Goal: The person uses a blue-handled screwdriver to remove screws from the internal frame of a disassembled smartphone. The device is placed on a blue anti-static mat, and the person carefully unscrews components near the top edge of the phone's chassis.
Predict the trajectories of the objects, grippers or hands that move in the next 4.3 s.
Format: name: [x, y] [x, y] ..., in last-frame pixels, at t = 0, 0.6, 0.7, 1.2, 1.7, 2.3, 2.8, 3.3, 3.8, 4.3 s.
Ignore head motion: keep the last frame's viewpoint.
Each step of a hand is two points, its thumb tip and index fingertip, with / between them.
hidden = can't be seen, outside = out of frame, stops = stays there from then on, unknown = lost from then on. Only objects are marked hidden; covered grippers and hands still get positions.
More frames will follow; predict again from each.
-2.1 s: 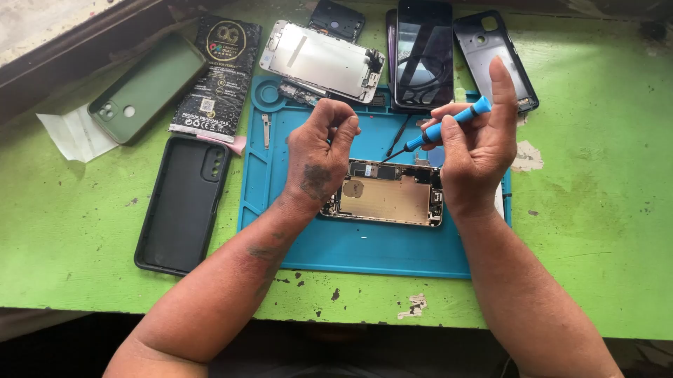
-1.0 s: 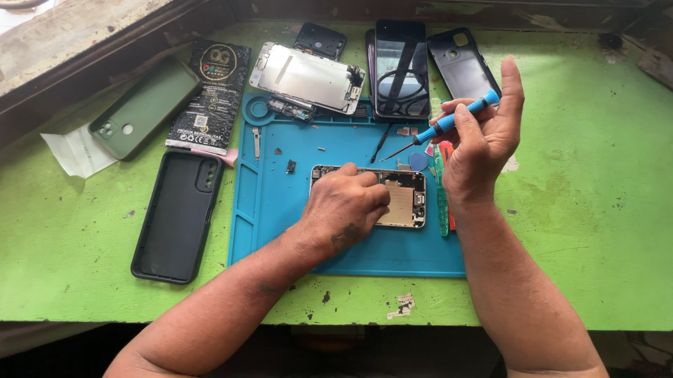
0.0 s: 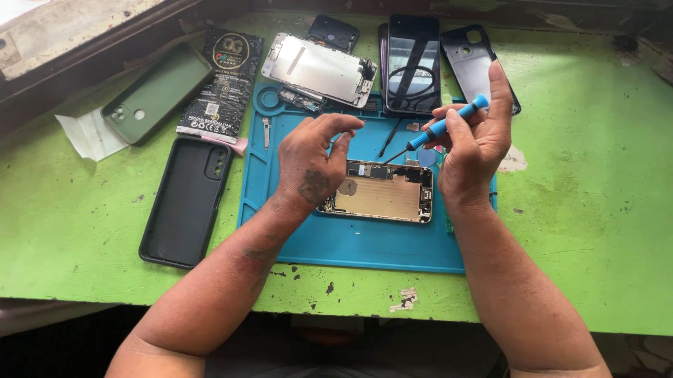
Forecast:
blue-handled screwdriver: [439, 129] [432, 128] [430, 129] [426, 129] [426, 129] [423, 130] [421, 131] [422, 130] [425, 130] [429, 131]
left hand: [349, 134]/[361, 127] [361, 161]/[364, 144] [362, 162]/[365, 145] [357, 161]/[362, 152] [355, 162]/[360, 154] [361, 165]/[362, 155] [368, 164]/[365, 155] [368, 163]/[367, 152] stops
right hand: [452, 115]/[496, 66] [445, 114]/[491, 67] [442, 116]/[486, 67] [439, 116]/[483, 66] [438, 117]/[481, 66] [435, 118]/[477, 67] [434, 119]/[474, 69] [434, 118]/[473, 68] [438, 119]/[481, 69] [445, 120]/[492, 69]

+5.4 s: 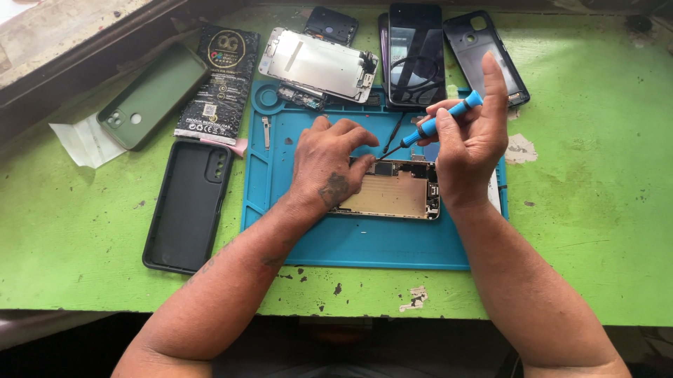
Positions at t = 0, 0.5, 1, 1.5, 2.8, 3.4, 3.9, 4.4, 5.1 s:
left hand: [375, 158]/[374, 146] [375, 159]/[373, 145] [374, 158]/[374, 144] [370, 158]/[372, 145] [363, 161]/[364, 151] [372, 173]/[371, 155] [374, 166]/[368, 161] [371, 163]/[371, 153] [372, 159]/[369, 157]
right hand: [445, 113]/[489, 58] [443, 111]/[481, 57] [447, 107]/[488, 57] [441, 111]/[480, 57] [438, 111]/[482, 57] [445, 108]/[489, 56] [446, 108]/[488, 56] [449, 108]/[492, 57] [455, 105]/[504, 54]

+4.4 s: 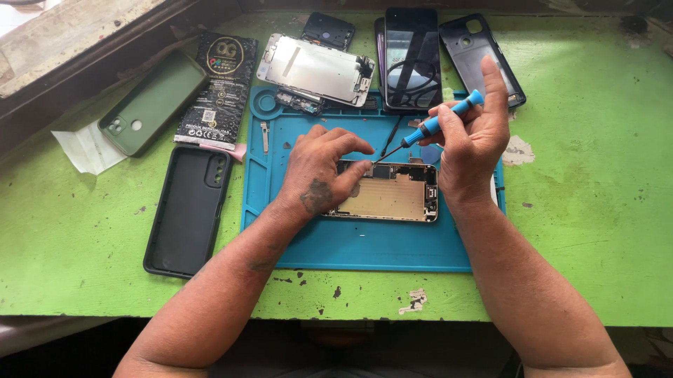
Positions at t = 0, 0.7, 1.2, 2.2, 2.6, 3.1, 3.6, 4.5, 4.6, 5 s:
blue-handled screwdriver: [430, 127] [434, 126] [443, 122] stops
left hand: [369, 166]/[369, 156] [370, 162]/[366, 160] [367, 156]/[369, 152] [366, 148]/[365, 147] [357, 141]/[355, 137] [358, 142]/[355, 140] [370, 150]/[367, 149] [371, 163]/[368, 163] stops
right hand: [445, 111]/[486, 60] [451, 108]/[498, 57] [459, 105]/[507, 54] stops

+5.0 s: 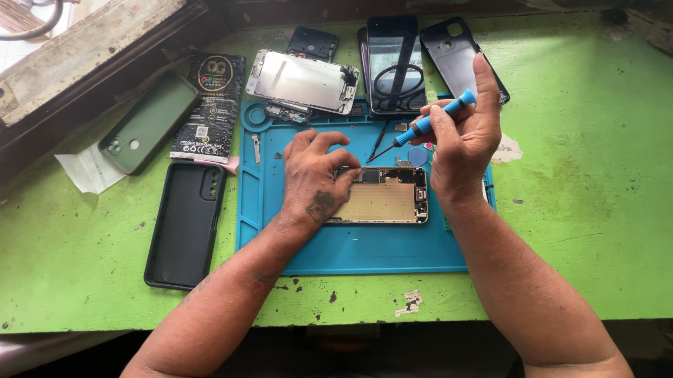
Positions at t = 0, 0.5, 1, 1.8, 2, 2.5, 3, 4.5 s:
blue-handled screwdriver: [423, 126] [424, 126] [421, 129] [414, 153] [412, 153] [408, 153] [410, 152] [429, 137]
left hand: [359, 171]/[355, 170] [358, 171]/[355, 169] [353, 171]/[352, 168] [339, 165]/[343, 152] [341, 163]/[344, 150] [341, 163]/[343, 149] [339, 162]/[342, 148] [378, 188]/[376, 185]
right hand: [436, 110]/[478, 59] [437, 109]/[478, 59] [432, 112]/[473, 60] [416, 132]/[411, 96] [406, 133]/[408, 97] [404, 133]/[403, 99] [408, 129]/[410, 94] [441, 112]/[466, 72]

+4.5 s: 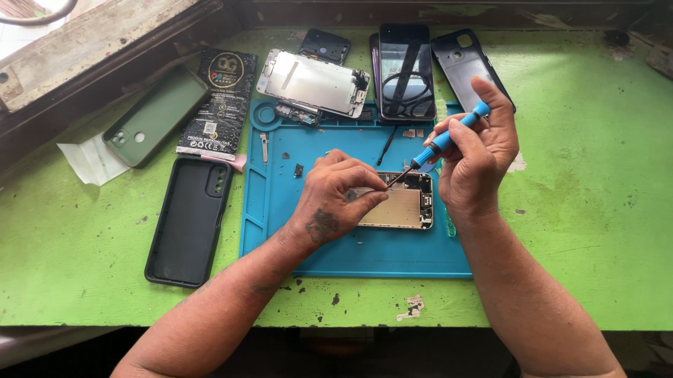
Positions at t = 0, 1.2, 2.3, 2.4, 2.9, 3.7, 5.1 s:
blue-handled screwdriver: [439, 145] [439, 149] [438, 157] [438, 157] [437, 157] [433, 162] [432, 155]
left hand: [387, 192]/[386, 189] [383, 193]/[378, 192] [380, 191]/[374, 188] [381, 192]/[374, 188] [379, 189]/[374, 191] [379, 190]/[373, 192] [356, 178]/[354, 164]
right hand: [452, 120]/[479, 83] [453, 125]/[486, 85] [449, 139]/[489, 102] [449, 139]/[489, 102] [447, 140]/[488, 103] [435, 151]/[476, 109] [432, 144]/[480, 101]

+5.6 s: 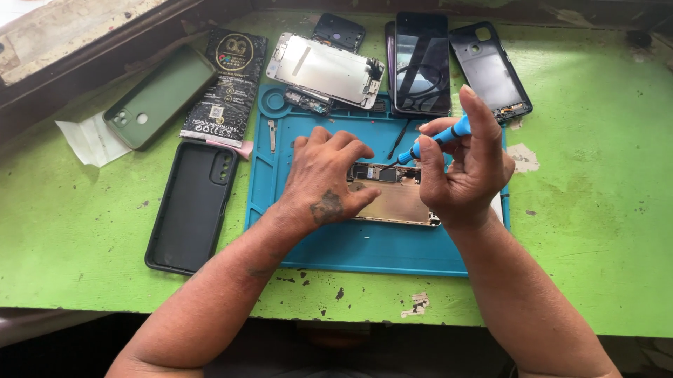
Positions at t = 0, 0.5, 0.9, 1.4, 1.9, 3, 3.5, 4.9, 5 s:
blue-handled screwdriver: [427, 145] [416, 145] [420, 144] [427, 140] [416, 143] [406, 140] [406, 140] [415, 129] [415, 129]
left hand: [374, 191]/[369, 158] [377, 195]/[367, 161] [377, 193]/[368, 158] [380, 199]/[368, 161] [380, 201]/[367, 164] stops
right hand: [424, 135]/[468, 94] [413, 136]/[452, 96] [423, 127]/[471, 85] [434, 122]/[479, 79] [419, 129]/[456, 90] [411, 128]/[440, 89] [411, 126]/[436, 88] [421, 111]/[450, 68] [421, 111]/[449, 69]

